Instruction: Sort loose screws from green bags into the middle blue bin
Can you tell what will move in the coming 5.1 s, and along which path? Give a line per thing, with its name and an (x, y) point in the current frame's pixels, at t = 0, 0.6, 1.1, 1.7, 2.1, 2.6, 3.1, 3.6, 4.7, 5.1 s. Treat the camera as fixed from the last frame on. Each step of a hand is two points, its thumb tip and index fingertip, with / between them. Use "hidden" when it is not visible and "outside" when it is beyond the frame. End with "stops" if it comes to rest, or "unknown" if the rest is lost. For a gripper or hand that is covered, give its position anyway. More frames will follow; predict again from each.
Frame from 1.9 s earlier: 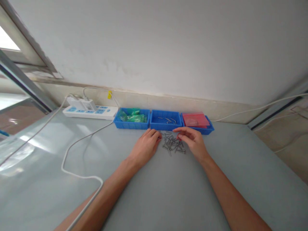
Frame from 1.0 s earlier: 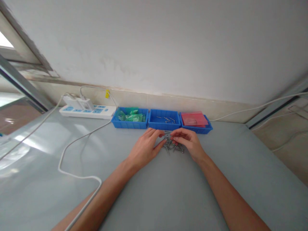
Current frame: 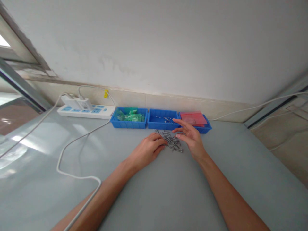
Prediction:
silver screw: hidden hidden (158, 172) (158, 172) (158, 172) (158, 172) (158, 172) (158, 172) (147, 154) hidden
silver screw: hidden hidden (150, 137) (166, 129) hidden hidden hidden hidden hidden hidden
left hand: (165, 146)/(168, 146) (164, 148)/(167, 145) (161, 136)/(162, 131) (161, 140)/(161, 136) (159, 158)/(158, 152) (161, 145)/(161, 142) (155, 137)/(158, 135) (162, 140)/(162, 139) (157, 133)/(153, 140) (163, 146)/(165, 143)
right hand: (176, 136)/(175, 121) (175, 136)/(174, 125) (174, 137)/(172, 128) (171, 139)/(168, 131) (174, 138)/(172, 123) (173, 138)/(171, 125) (172, 139)/(169, 128) (170, 143)/(166, 137) (174, 137)/(172, 127) (174, 137)/(171, 127)

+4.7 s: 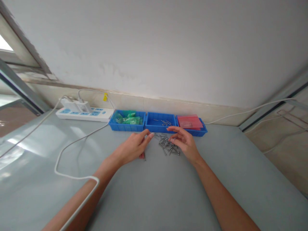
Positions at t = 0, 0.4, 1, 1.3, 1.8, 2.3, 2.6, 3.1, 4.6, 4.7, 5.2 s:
left hand: (154, 136)/(151, 143) (160, 149)/(163, 146) (157, 142)/(158, 144) (161, 144)/(160, 143) (158, 145)/(157, 146) (157, 145)/(156, 148) (158, 144)/(157, 146) (159, 143)/(158, 145) (159, 142)/(159, 146) (159, 143)/(160, 146) (160, 142)/(160, 143)
right hand: (171, 140)/(169, 130) (171, 140)/(169, 130) (170, 141)/(167, 132) (168, 146)/(163, 140) (173, 140)/(172, 122) (173, 139)/(172, 128) (172, 140)/(169, 131) (167, 145)/(162, 140) (170, 143)/(162, 138) (170, 143)/(162, 139) (168, 141)/(164, 138)

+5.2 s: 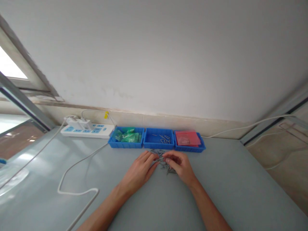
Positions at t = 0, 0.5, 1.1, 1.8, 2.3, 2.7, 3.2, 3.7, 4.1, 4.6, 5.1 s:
silver screw: (163, 157) (165, 137) hidden hidden hidden hidden hidden hidden hidden hidden hidden
silver screw: hidden hidden (174, 173) (174, 173) (174, 173) (176, 172) (176, 166) (171, 142) (171, 138) hidden hidden
silver screw: hidden hidden hidden hidden hidden hidden hidden hidden (162, 153) (161, 152) (163, 143)
left hand: (158, 162)/(158, 162) (154, 160)/(154, 160) (159, 166)/(160, 166) (166, 170)/(165, 171) (172, 184)/(170, 175) (171, 175)/(170, 178) (171, 173)/(170, 172) (168, 170)/(168, 174) (161, 156)/(161, 157) (159, 154)/(158, 154) (158, 156)/(159, 154)
right hand: (166, 160)/(162, 157) (173, 150)/(168, 139) (176, 170)/(174, 168) (184, 174)/(180, 171) (184, 171)/(180, 167) (182, 176)/(182, 171) (181, 169)/(179, 168) (172, 146)/(172, 145) (168, 140)/(168, 143) (163, 155)/(160, 153) (164, 142)/(163, 142)

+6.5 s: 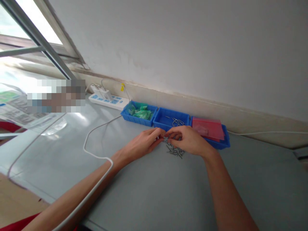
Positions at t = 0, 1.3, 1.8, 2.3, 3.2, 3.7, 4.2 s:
silver screw: (165, 136) (174, 120) hidden hidden hidden hidden hidden
silver screw: hidden hidden (166, 139) (175, 121) hidden hidden hidden
left hand: (162, 140)/(163, 139) (163, 142)/(163, 143) (167, 141)/(169, 139) (173, 123)/(173, 122) (167, 145)/(171, 146) (166, 147)/(168, 149) (169, 144)/(168, 146)
right hand: (170, 141)/(163, 139) (176, 126)/(176, 127) (182, 140)/(185, 150) (189, 142)/(192, 150) stops

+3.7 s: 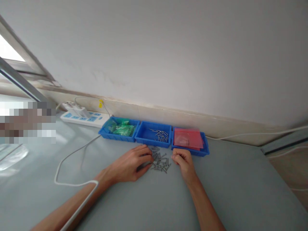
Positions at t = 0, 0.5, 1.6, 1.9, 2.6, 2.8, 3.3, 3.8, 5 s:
silver screw: hidden hidden hidden hidden (152, 153) (151, 146) hidden hidden hidden
left hand: (151, 165)/(153, 165) (153, 161)/(153, 162) (153, 168)/(153, 164) (154, 167)/(154, 167) (152, 155)/(149, 154) (152, 149)/(146, 146) (152, 146)/(150, 146) (151, 166)/(157, 160) (152, 167)/(156, 162)
right hand: (172, 156)/(178, 165) (171, 157)/(177, 165) (169, 157)/(175, 165) (169, 158)/(172, 165) (170, 157)/(171, 164) (169, 157)/(169, 164) (164, 155)/(164, 158) (164, 160)/(164, 160) (159, 160)/(165, 156)

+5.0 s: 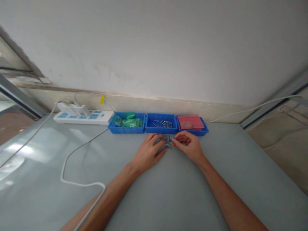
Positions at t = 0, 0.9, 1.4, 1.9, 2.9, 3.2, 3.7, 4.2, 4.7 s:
silver screw: (172, 139) (181, 126) hidden hidden hidden hidden hidden hidden hidden
silver screw: hidden hidden (175, 145) (175, 134) hidden hidden hidden hidden hidden
silver screw: hidden hidden hidden hidden hidden (169, 139) (171, 133) (170, 125) hidden
left hand: (165, 149)/(167, 145) (165, 148)/(165, 149) (162, 145)/(162, 146) (162, 145)/(163, 145) (164, 148)/(165, 147) (164, 148)/(165, 147) (163, 148)/(164, 147) (163, 147)/(163, 148) (162, 143)/(162, 145)
right hand: (172, 141)/(174, 138) (180, 129)/(178, 127) (179, 148)/(176, 148) (175, 139)/(176, 138) (172, 145)/(167, 142) (171, 143)/(166, 139) (174, 133)/(176, 129) (173, 128)/(173, 120) (176, 136)/(172, 132)

